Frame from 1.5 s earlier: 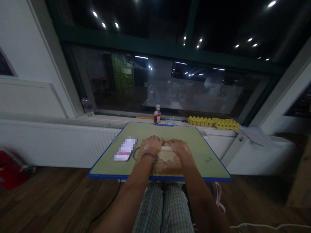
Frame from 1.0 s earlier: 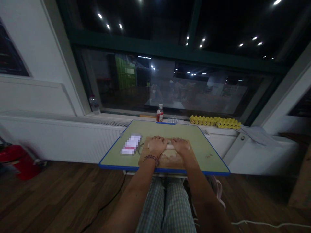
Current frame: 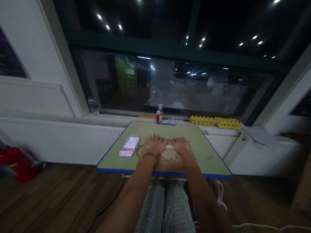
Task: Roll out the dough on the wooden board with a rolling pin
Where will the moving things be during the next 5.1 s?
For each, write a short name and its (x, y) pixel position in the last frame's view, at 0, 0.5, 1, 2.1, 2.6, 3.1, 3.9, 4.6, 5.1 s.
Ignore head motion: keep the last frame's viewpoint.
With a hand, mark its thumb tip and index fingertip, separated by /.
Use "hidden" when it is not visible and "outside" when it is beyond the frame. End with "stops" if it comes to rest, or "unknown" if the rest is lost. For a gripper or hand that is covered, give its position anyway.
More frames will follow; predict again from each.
left hand: (166, 141)/(164, 141) (167, 137)/(162, 135) (167, 132)/(162, 133) (163, 135)/(160, 137) unknown

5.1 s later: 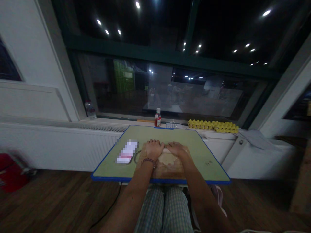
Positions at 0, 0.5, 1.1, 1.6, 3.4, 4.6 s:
left hand: (163, 145)/(160, 146) (162, 147)/(159, 147) (162, 151)/(160, 151) (162, 152)/(160, 151) (162, 145)/(161, 143) (160, 139)/(157, 141)
right hand: (167, 149)/(166, 148) (169, 148)/(168, 148) (168, 150)/(168, 148) (172, 153)/(171, 149) (167, 146)/(167, 147) (166, 142)/(166, 144)

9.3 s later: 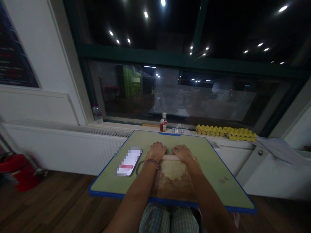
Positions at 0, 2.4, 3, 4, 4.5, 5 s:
left hand: (165, 147)/(162, 148) (167, 151)/(166, 150) (166, 149)/(164, 149) (168, 152)/(165, 149) (168, 155)/(166, 154) (168, 158)/(166, 156)

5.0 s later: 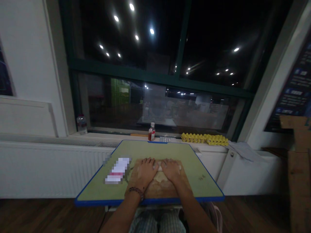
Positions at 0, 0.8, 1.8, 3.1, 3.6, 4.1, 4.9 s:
left hand: (156, 164)/(155, 162) (156, 163)/(154, 160) (157, 162)/(154, 163) (156, 158)/(154, 159) (156, 157)/(155, 158) (156, 154)/(153, 155) (156, 155)/(153, 155)

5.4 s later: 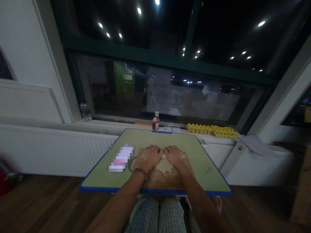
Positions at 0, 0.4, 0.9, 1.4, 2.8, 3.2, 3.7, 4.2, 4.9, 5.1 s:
wooden rolling pin: (164, 156) (163, 158) (177, 148) (180, 147) (179, 147) (179, 147) (179, 147) (178, 148) (165, 160) (164, 158)
flat piece of dough: (164, 165) (164, 165) (164, 165) (164, 165) (167, 162) (165, 162) (159, 146) (164, 162) (161, 166) (161, 166)
left hand: (161, 150)/(159, 151) (160, 156)/(161, 149) (157, 152)/(155, 145) (163, 160)/(160, 153) (163, 158)/(164, 148) (162, 155)/(162, 155) (159, 139)/(159, 143) (168, 170)/(171, 169) (161, 153)/(164, 148) (160, 151)/(156, 142)

